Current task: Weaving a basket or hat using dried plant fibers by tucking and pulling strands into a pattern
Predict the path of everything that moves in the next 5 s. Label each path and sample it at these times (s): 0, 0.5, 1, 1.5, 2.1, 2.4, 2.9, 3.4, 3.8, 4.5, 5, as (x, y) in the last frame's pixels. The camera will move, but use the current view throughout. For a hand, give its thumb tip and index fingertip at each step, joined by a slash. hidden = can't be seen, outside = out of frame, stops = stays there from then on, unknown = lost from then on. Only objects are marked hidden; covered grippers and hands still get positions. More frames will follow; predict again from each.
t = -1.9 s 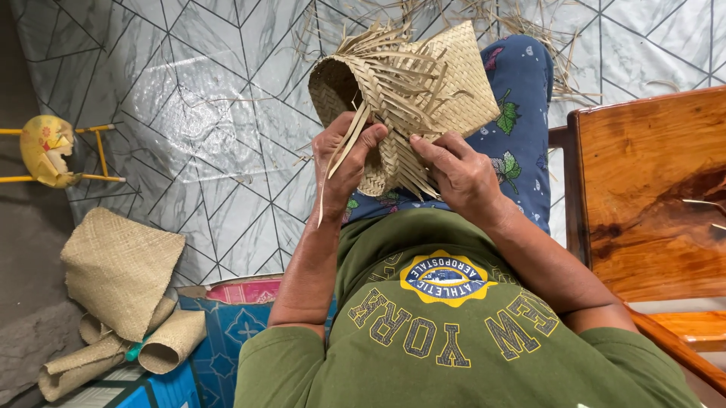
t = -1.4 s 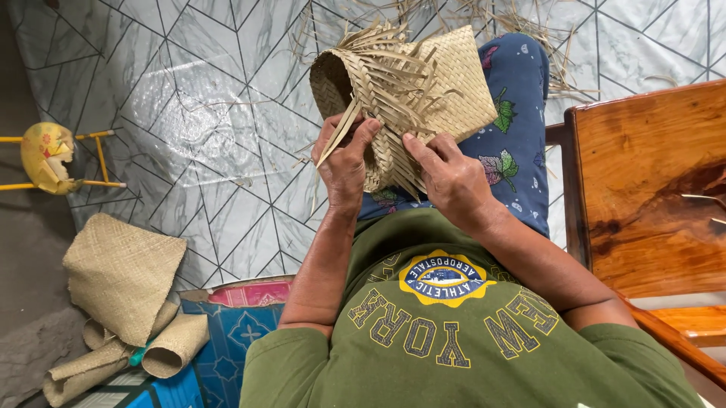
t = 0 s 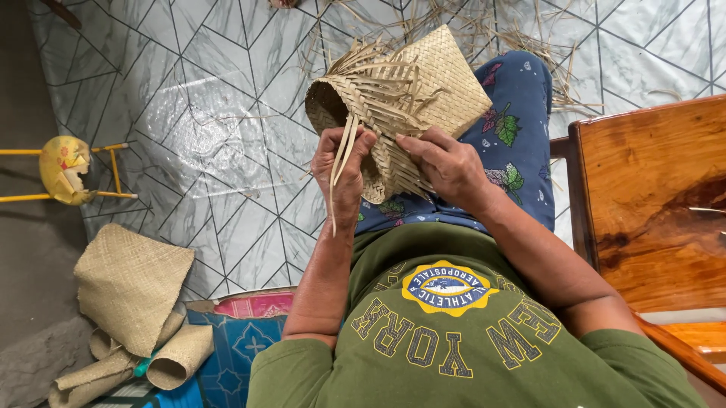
woven straw basket: (397, 108) (394, 109) (417, 112) (416, 123) stops
left hand: (372, 133)/(359, 130) (365, 135)/(353, 142) (393, 132)/(385, 140) (385, 140)/(388, 138) (383, 126)/(379, 149) (368, 176)/(374, 174) (386, 181)/(379, 156) (389, 166)/(375, 154) (384, 157)/(371, 149) (388, 165)/(389, 162) (388, 156)/(373, 166)
right hand: (416, 151)/(400, 141) (416, 163)/(406, 150) (438, 156)/(426, 149) (426, 159)/(412, 152) (421, 163)/(407, 157) (426, 165)/(417, 159) (427, 166)/(419, 158) (425, 165)/(417, 157) (427, 166)/(417, 157) (427, 172)/(418, 165) (424, 175)/(414, 169)

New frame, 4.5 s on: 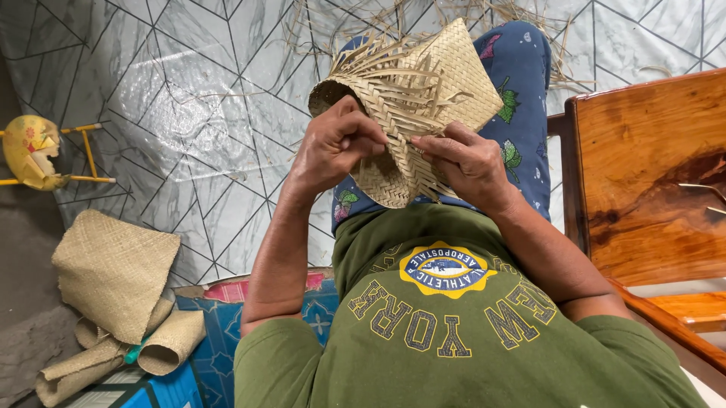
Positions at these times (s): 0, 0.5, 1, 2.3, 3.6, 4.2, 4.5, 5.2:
woven straw basket: (408, 104) (411, 102) (416, 99) (420, 106) (416, 96) (424, 91) (422, 93) (427, 84)
left hand: (386, 142)/(387, 139) (385, 133)/(369, 144) (392, 132)/(382, 142) (400, 150)/(389, 151) (386, 124)/(379, 127) (425, 122)/(410, 125) (418, 123)/(402, 131) (426, 129)/(406, 122)
right hand: (425, 150)/(416, 143) (422, 153)/(412, 147) (436, 156)/(422, 150) (464, 168)/(452, 161) (481, 170)/(472, 158) (482, 166)/(477, 156) (472, 170)/(461, 155) (473, 151)/(465, 132)

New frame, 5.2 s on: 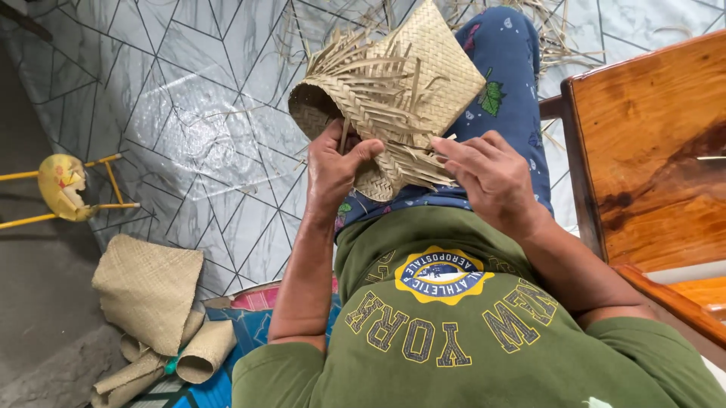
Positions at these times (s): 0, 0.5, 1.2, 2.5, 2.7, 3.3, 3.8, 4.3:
woven straw basket: (389, 97) (389, 99) (386, 105) (383, 110) stops
left hand: (395, 142)/(375, 136) (393, 140)/(377, 140) (366, 128)/(357, 138) (362, 129)/(358, 151) (360, 130)/(355, 153) (360, 131)/(355, 150) (363, 131)/(356, 157) (362, 137)/(350, 161)
right hand: (444, 159)/(433, 142) (448, 154)/(425, 144) (427, 159)/(410, 152) (421, 163)/(406, 157) (423, 164)/(407, 160) (423, 167)/(407, 157) (428, 169)/(410, 160) (418, 166)/(406, 164)

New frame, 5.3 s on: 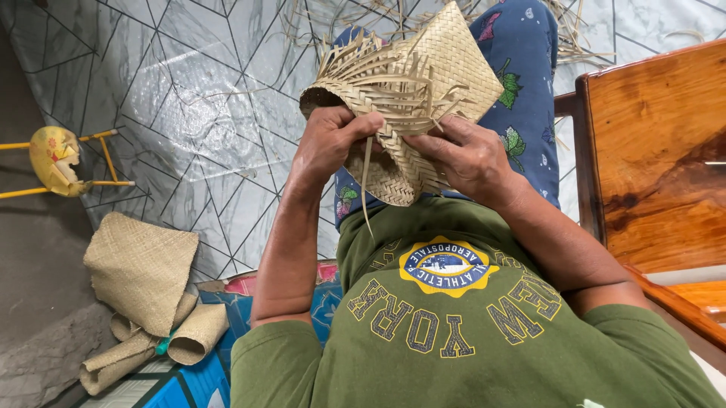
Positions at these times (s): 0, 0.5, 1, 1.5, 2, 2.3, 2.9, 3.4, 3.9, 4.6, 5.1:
woven straw basket: (403, 97) (400, 96) (399, 96) (398, 97) (398, 96) (403, 96) (406, 98) (407, 101) (409, 98) (409, 89) (433, 80)
left hand: (395, 122)/(379, 152) (365, 154)/(379, 153) (375, 148)/(367, 141) (366, 134)/(358, 133) (380, 139)/(388, 127) (380, 134)/(350, 121) (383, 141)/(375, 145) (387, 146)/(377, 150) (393, 142)/(384, 151) (386, 106)/(383, 113) (408, 97)/(389, 79)
right hand: (419, 146)/(406, 139) (428, 140)/(410, 135) (430, 132)/(408, 132) (429, 132)/(407, 132) (425, 148)/(407, 141) (420, 145)/(399, 140) (424, 160)/(420, 154) (466, 161)/(444, 155) (474, 164)/(463, 152) (505, 162)/(499, 147) (476, 194)/(473, 176)

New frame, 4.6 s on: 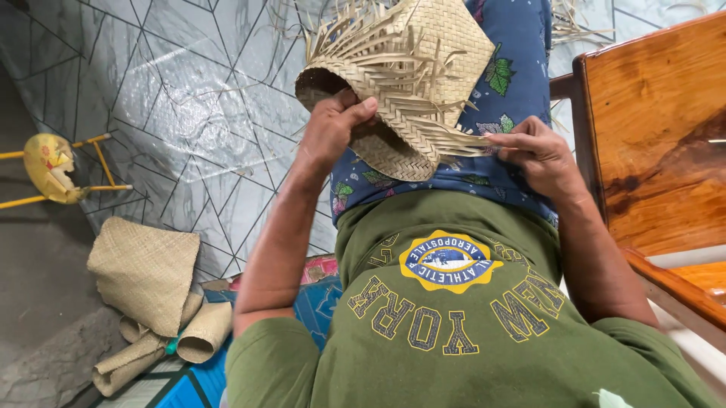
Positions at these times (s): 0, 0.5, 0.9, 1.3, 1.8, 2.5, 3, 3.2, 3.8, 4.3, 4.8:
woven straw basket: (397, 82) (419, 74) (417, 92) (419, 93) (412, 82) (401, 69) (389, 64) (391, 64) (395, 57) stops
thin metal weaving tool: hidden hidden (410, 168) hidden hidden hidden hidden hidden hidden hidden (417, 66)
left hand: (373, 101)/(371, 109) (393, 92)/(373, 75) (361, 55)/(359, 56) (390, 77)/(371, 30) (388, 74)/(366, 30) (373, 52)/(344, 18) (385, 73)/(361, 44) (365, 54)/(357, 55) (356, 55)/(364, 56) (388, 72)/(372, 68) (326, 57)/(359, 61)
right hand: (499, 152)/(493, 137) (471, 187)/(466, 169) (435, 195)/(426, 173) (460, 165)/(447, 161) (446, 180)/(437, 162) (415, 245)/(394, 250) (382, 119)/(392, 114) (378, 119)/(387, 114) (384, 104)/(385, 106) (395, 99)/(398, 105) (391, 92)/(396, 94)

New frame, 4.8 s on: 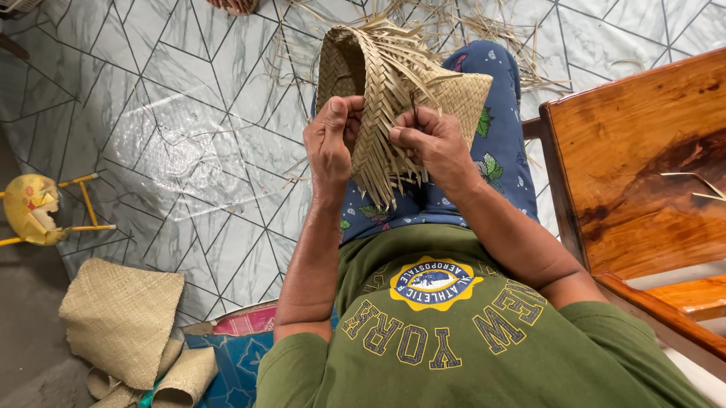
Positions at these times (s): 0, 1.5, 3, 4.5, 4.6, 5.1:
thin metal weaving tool: (413, 110) hidden hidden hidden hidden (391, 149)
left hand: (336, 103)/(363, 106) (374, 95)/(374, 103) (392, 108)/(377, 70) (369, 98)/(360, 91) (372, 101)/(367, 95) (378, 100)/(371, 101)
right hand: (390, 132)/(395, 134) (381, 153)/(387, 163) (405, 169)/(403, 140) (395, 135)/(391, 134) (389, 136)/(383, 136) (380, 150)/(382, 151)

